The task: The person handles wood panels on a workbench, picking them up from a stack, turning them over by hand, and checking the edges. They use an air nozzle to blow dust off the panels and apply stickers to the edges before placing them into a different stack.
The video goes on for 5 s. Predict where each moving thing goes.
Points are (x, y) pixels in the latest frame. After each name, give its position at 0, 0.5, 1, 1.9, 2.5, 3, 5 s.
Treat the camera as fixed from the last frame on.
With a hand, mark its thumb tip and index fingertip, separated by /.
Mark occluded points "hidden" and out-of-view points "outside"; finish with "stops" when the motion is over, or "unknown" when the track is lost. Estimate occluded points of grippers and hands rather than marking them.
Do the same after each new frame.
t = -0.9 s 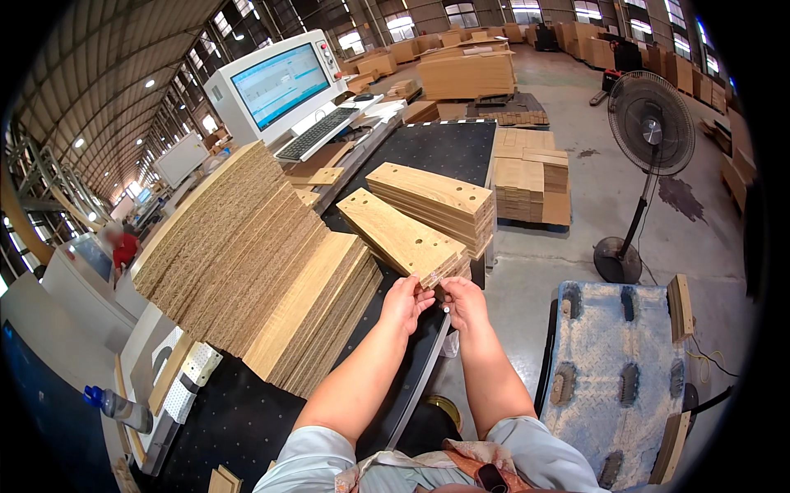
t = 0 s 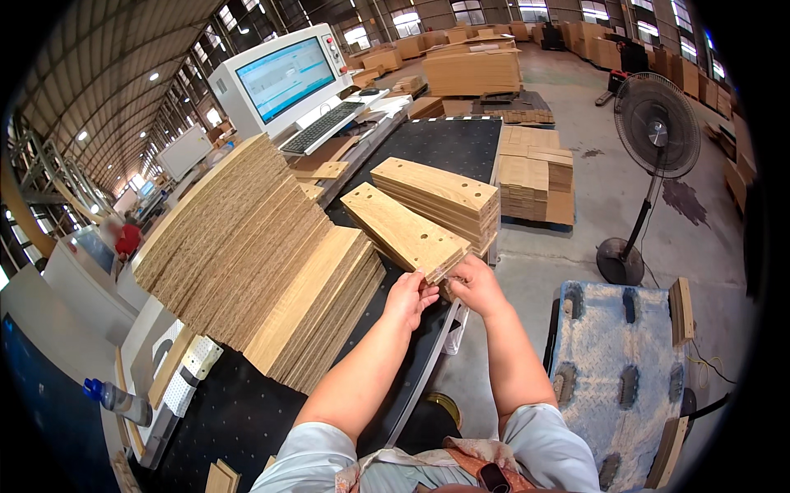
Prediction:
small white round sticker: hidden hidden hidden (424, 265) (417, 264) (453, 277) hidden
right hand: (453, 282)/(452, 276) (452, 282)/(451, 277) (449, 276)/(454, 274) (465, 275)/(470, 282) (462, 276)/(468, 273) (463, 263)/(471, 256) (447, 269)/(467, 240)

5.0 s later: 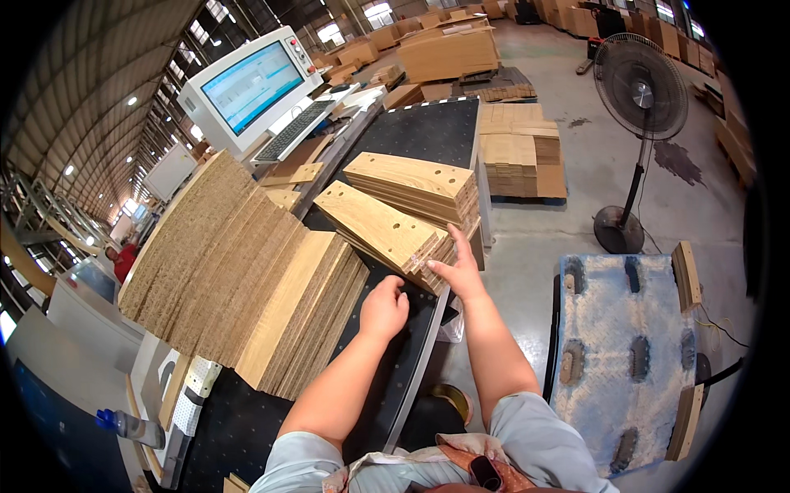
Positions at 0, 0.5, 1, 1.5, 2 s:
left hand: (403, 295)/(399, 282) (410, 283)/(403, 269) (417, 294)/(411, 272) (276, 447)/(273, 430) (217, 462)/(216, 457)
right hand: (430, 262)/(448, 229) (432, 260)/(442, 229) (437, 256)/(444, 228) (447, 352)/(450, 363) (317, 435)/(307, 434)

